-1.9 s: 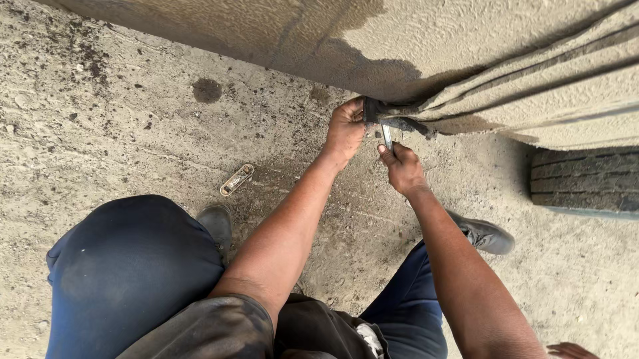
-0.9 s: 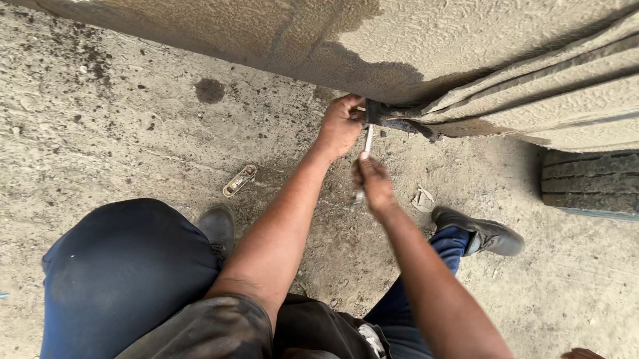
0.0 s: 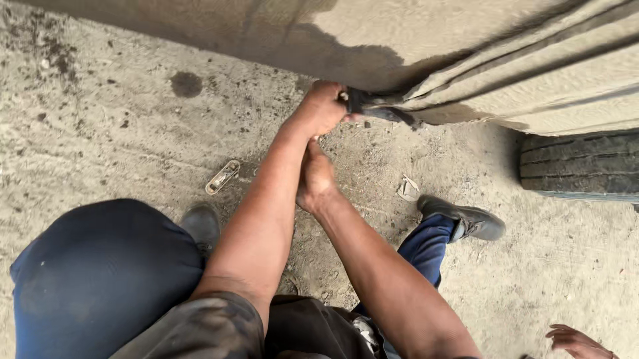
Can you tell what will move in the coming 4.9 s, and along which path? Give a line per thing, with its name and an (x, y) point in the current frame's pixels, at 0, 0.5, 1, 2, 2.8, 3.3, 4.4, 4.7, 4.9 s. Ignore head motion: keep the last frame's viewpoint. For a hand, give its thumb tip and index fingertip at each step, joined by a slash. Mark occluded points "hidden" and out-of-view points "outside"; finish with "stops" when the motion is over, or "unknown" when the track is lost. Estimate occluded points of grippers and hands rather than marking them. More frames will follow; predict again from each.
silver combination wrench: (316, 138) (365, 145) (399, 133) hidden (400, 137) (305, 150) (359, 147) (346, 151) (336, 153)
left hand: (355, 113)/(360, 107) (350, 116)/(359, 103) (362, 116)/(372, 105) (353, 124)/(362, 113) (367, 121)/(378, 105) (360, 121)/(372, 110) (359, 119)/(373, 111) (353, 112)/(366, 106) (355, 113)/(363, 102)
right hand: (311, 143)/(289, 142) (360, 155)/(362, 152) (387, 136)/(398, 127) (318, 139)/(290, 136) (390, 139)/(394, 152) (313, 139)/(288, 141) (347, 158)/(347, 153) (312, 145)/(287, 149) (336, 155)/(317, 167)

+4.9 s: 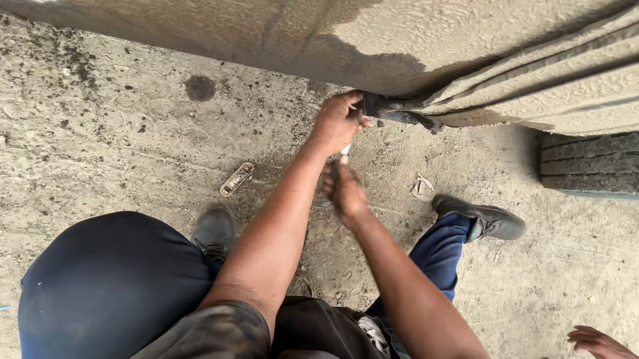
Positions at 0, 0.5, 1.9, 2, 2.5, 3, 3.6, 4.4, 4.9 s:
silver combination wrench: (344, 153) (409, 132) (409, 136) (403, 142) (398, 139) (394, 135) (372, 134) (343, 132) (285, 133)
left hand: (363, 111)/(372, 100) (362, 118)/(378, 103) (371, 121)/(386, 107) (377, 121)/(387, 109) (357, 105)/(363, 94) (360, 113)/(371, 102) (339, 104)/(347, 100) (332, 94)/(336, 83) (315, 101)/(333, 94)
right hand: (344, 154)/(325, 166) (403, 135)/(409, 144) (402, 140)/(412, 137) (402, 148)/(405, 160) (316, 153)/(299, 155) (389, 144)/(398, 161) (303, 170)/(293, 172) (345, 143)/(337, 147) (283, 142)/(261, 145)

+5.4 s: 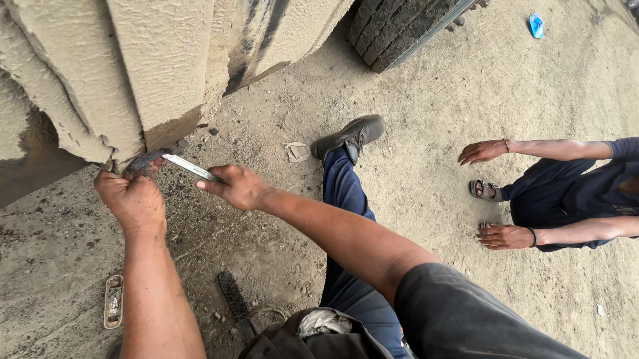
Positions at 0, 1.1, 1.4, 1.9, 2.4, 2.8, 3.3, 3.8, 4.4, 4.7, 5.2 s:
silver combination wrench: (202, 173) (238, 127) (231, 131) (236, 135) (242, 140) (236, 136) (171, 215) (212, 141) (167, 206) (145, 237) (136, 239)
left hand: (142, 163)/(140, 147) (175, 153)/(173, 143) (181, 154)/(179, 143) (163, 152)/(167, 137) (183, 151)/(183, 142) (182, 158)/(181, 146) (160, 163)/(172, 162) (153, 153)/(149, 148) (146, 169)/(143, 151) (139, 170)/(143, 152) (130, 171)/(127, 152)
right hand: (201, 183)/(212, 191) (232, 137)/(250, 138) (227, 132)/(245, 115) (169, 212)/(154, 225) (240, 149)/(249, 153) (234, 145)/(252, 150) (170, 221)/(160, 235) (209, 146)/(214, 135) (125, 235)/(109, 255) (144, 226)/(136, 253) (136, 252)/(128, 247)

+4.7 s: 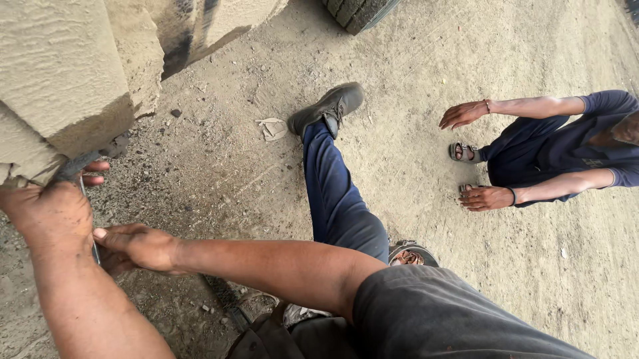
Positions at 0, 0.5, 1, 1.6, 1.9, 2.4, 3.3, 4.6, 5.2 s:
silver combination wrench: (93, 239) (82, 242) (175, 164) (180, 135) (145, 191) (168, 191) (173, 195) (207, 135) (191, 176)
left hand: (65, 165)/(65, 142) (57, 165)/(49, 143) (81, 149)/(73, 147) (111, 152)/(97, 148) (120, 134)/(110, 122) (123, 138)/(109, 126) (162, 126)/(150, 109) (160, 129)/(146, 114) (146, 140)/(132, 114)
right hand: (89, 227)/(85, 257) (83, 257)/(75, 251) (173, 178)/(186, 186) (179, 141)/(198, 137) (143, 210)/(141, 230) (158, 210)/(168, 225) (160, 199)/(161, 207) (204, 150)/(221, 156) (190, 193)/(195, 206)

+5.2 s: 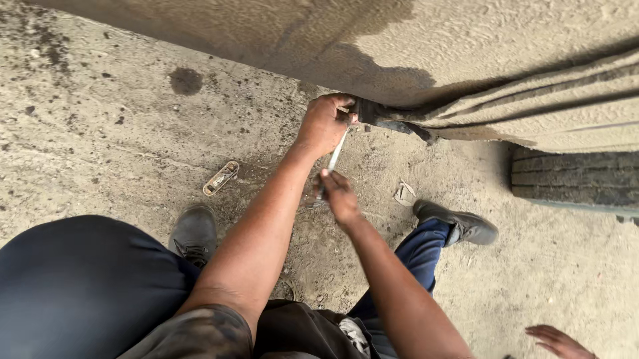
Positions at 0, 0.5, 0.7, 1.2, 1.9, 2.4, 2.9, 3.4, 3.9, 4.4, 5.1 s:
silver combination wrench: (333, 160) (404, 131) (397, 133) (406, 134) (348, 146) (304, 156) (346, 154) (356, 152) (366, 151) (333, 146) (274, 137)
left hand: (345, 120)/(356, 102) (344, 110)/(347, 105) (342, 111)/(348, 105) (343, 107)/(351, 103) (339, 109)/(351, 101) (324, 102)/(331, 95) (339, 111)/(350, 101) (329, 116)/(334, 116) (335, 118)/(347, 110) (343, 114)/(349, 107) (335, 106)/(333, 107)
right hand: (323, 169)/(313, 178) (400, 131)/(403, 122) (396, 129)/(409, 119) (402, 126)/(416, 132) (282, 156)/(272, 153) (295, 166)/(287, 172) (339, 158)/(334, 172) (273, 154)/(256, 153) (362, 161)/(361, 165) (405, 133)/(407, 133) (272, 137)/(253, 132)

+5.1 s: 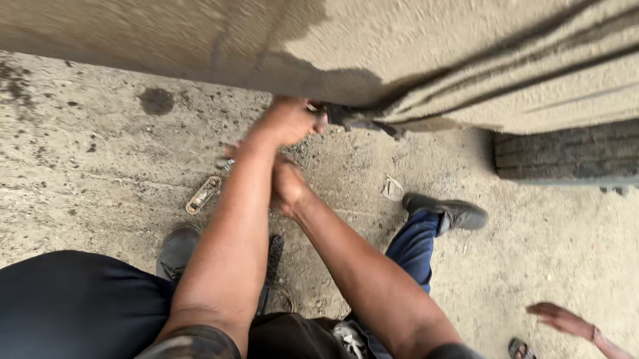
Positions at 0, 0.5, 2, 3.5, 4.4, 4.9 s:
silver combination wrench: (265, 147) (358, 155) (366, 153) (337, 168) (274, 156) (363, 164)
left hand: (323, 113)/(321, 114) (342, 125)/(353, 112) (347, 126)/(351, 116) (340, 119)/(342, 110) (341, 124)/(343, 116) (347, 126)/(348, 112)
right hand: (262, 147)/(244, 144) (353, 169)/(352, 169) (365, 167)/(362, 170) (332, 183)/(327, 193) (275, 160)/(260, 158) (358, 177)/(357, 188)

